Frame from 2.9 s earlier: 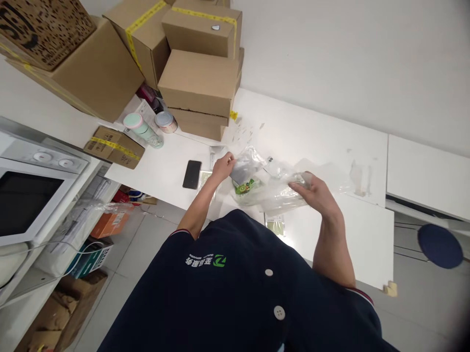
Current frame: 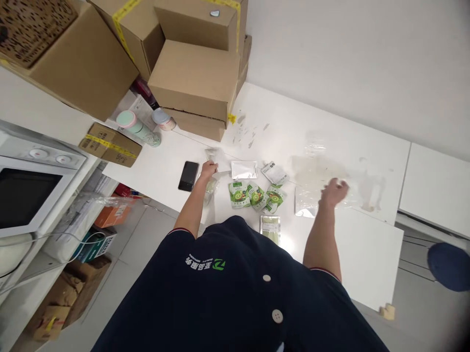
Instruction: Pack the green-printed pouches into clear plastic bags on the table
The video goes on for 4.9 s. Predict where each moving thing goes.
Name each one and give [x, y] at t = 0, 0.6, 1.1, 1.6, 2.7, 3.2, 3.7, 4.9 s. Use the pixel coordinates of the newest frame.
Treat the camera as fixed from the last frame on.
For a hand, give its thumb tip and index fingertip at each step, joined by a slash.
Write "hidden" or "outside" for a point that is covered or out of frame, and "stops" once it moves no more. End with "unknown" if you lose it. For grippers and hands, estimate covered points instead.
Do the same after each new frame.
pale green foil pouch: [211, 188] [211, 188] hidden hidden [232, 193] [244, 181] [238, 183] [238, 188]
pale green foil pouch: [270, 230] [270, 230] [270, 230] [270, 230] [270, 231] [264, 211] [259, 193] [259, 193]
green fruit-printed pouch: [273, 200] [273, 200] [273, 200] [273, 200] [273, 200] [277, 192] [281, 184] [281, 184]
small silver-white pouch: [214, 158] [211, 174] [209, 187] [230, 187] [265, 150] stops
silver-backed pouch: hidden [257, 178] [302, 174] [270, 192] [296, 186] [296, 186] [296, 186] hidden
left hand: [217, 166]/[214, 168] [220, 201]/[217, 200] [198, 195]/[196, 191] [228, 181]/[225, 171] [228, 205]/[221, 188] [245, 195]/[235, 183] [234, 193]/[233, 191] [277, 223]/[274, 218]

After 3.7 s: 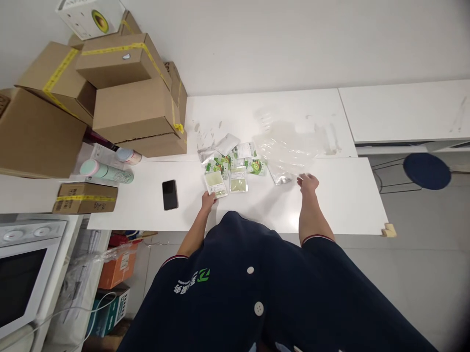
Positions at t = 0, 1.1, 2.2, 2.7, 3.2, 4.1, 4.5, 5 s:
pale green foil pouch: [215, 183] [217, 187] [217, 187] [219, 187] [199, 200] [200, 203] [197, 204] [196, 205]
clear plastic bag: hidden hidden [190, 165] [195, 188] [199, 192] stops
left hand: [215, 193]/[214, 192] [252, 198]/[252, 197] [161, 185]/[155, 166] [203, 212]/[211, 203] [197, 222]/[200, 215] [196, 211]/[198, 210] [198, 214]/[198, 210] [196, 215]/[196, 214]

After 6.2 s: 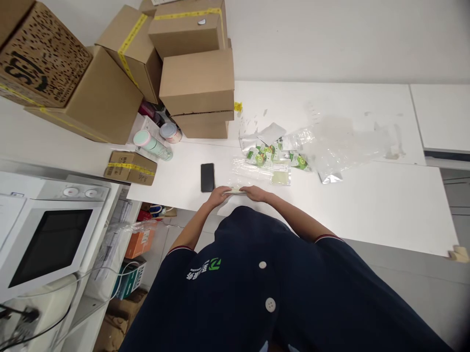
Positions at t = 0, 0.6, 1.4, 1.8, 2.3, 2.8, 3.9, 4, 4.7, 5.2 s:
pale green foil pouch: [235, 191] [238, 184] [251, 182] [252, 190] [247, 194] [245, 195] [231, 173] stops
clear plastic bag: [242, 180] [244, 177] [253, 179] [253, 187] [247, 194] [245, 195] [232, 173] [233, 173] [229, 174] [229, 174]
clear plastic bag: hidden hidden hidden hidden hidden hidden hidden hidden [280, 163] [251, 164]
left hand: [231, 194]/[232, 190] [235, 179]/[227, 176] [249, 188]/[246, 181] [252, 193]/[246, 188] [246, 177]/[246, 182] [246, 185]/[244, 184] [230, 170]/[224, 162] [231, 171]/[226, 163] [259, 168]/[266, 176] [227, 159]/[230, 163]
right hand: [248, 194]/[239, 190] [247, 193]/[241, 183] [258, 179]/[260, 182] [258, 180]/[261, 182] [257, 178]/[257, 182] [251, 188]/[250, 184] [308, 172]/[314, 169] [311, 171]/[319, 165] [307, 168]/[298, 175] [287, 181]/[285, 187]

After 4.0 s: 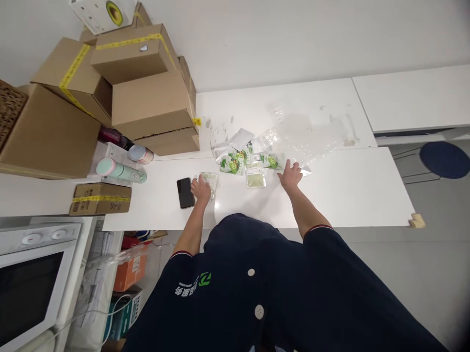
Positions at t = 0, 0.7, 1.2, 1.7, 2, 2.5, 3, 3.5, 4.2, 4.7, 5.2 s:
pale green foil pouch: [255, 177] [255, 177] [255, 177] [262, 175] [287, 172] [240, 192] [239, 197] [239, 200] [240, 202] [235, 198] [233, 191]
clear plastic bag: hidden [248, 170] [222, 175] [242, 180] [247, 187] [243, 191] [240, 191] [244, 192] [241, 191] [238, 187] [234, 185]
left hand: [207, 183]/[200, 176] [230, 178]/[240, 183] [196, 175]/[201, 178] [242, 193]/[247, 192] [237, 205]/[242, 198] [230, 207]/[234, 206] [236, 209]/[235, 211] [235, 211]/[234, 214] [234, 210]/[233, 210] [232, 202]/[230, 203] [222, 187]/[222, 186]
right hand: [281, 171]/[287, 164] [272, 172]/[266, 179] [259, 185]/[259, 191] [262, 182]/[262, 185] [293, 184]/[291, 186] [244, 192]/[248, 193] [243, 191]/[242, 188] [248, 166]/[247, 167] [235, 196]/[230, 193] [240, 207]/[237, 201] [235, 187]/[235, 188]

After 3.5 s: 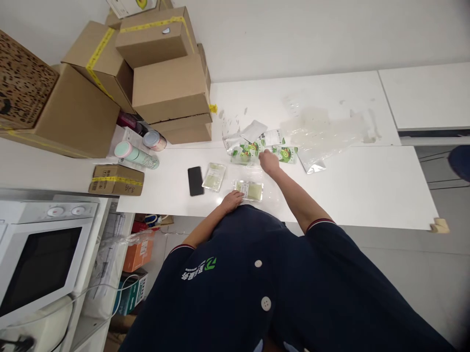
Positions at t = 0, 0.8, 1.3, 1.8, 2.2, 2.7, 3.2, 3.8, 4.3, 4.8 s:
pale green foil pouch: [249, 190] [249, 193] [245, 188] [243, 182] [239, 181] [242, 176] [247, 176] [250, 187] [247, 193] [241, 193]
clear plastic bag: [254, 183] [250, 181] [248, 177] [244, 176] [241, 176] [242, 175] [247, 178] [250, 183] [247, 193] [241, 193]
left hand: [244, 201]/[243, 204] [242, 200]/[241, 200] [242, 192]/[239, 193] [232, 177]/[232, 176] [232, 178]/[231, 176] [229, 169]/[230, 179] [247, 180]/[241, 172] [248, 174]/[248, 178] [246, 186]/[247, 178] [238, 188]/[236, 184]
right hand: [260, 157]/[258, 158] [244, 186]/[239, 184] [249, 197]/[246, 191] [245, 178]/[245, 178] [243, 186]/[237, 178] [248, 175]/[247, 174] [252, 177]/[253, 175] [259, 177]/[260, 180] [254, 183]/[255, 179] [244, 184]/[245, 183]

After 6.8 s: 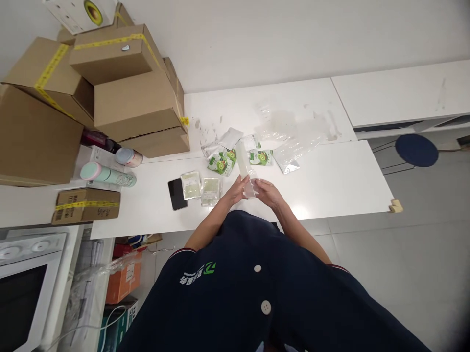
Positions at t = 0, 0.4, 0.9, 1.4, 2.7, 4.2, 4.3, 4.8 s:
green fruit-printed pouch: [218, 163] [218, 163] [218, 163] [223, 163] [255, 194] [250, 190] [249, 189] [244, 178]
clear plastic bag: [245, 168] [248, 185] [259, 187] [257, 184] [255, 188] [253, 182] [253, 181] [246, 176]
left hand: [250, 176]/[250, 174] [226, 183]/[226, 180] [225, 176]/[222, 170] [221, 168]/[212, 157] [241, 197]/[248, 187] [243, 183]/[240, 178] [242, 183]/[243, 181] [236, 180]/[235, 184]
right hand: [255, 180]/[254, 180] [272, 177]/[270, 177] [287, 162]/[284, 163] [279, 175]/[279, 170] [260, 194]/[261, 195] [260, 198]/[254, 187] [262, 195]/[253, 187] [255, 174]/[253, 173]

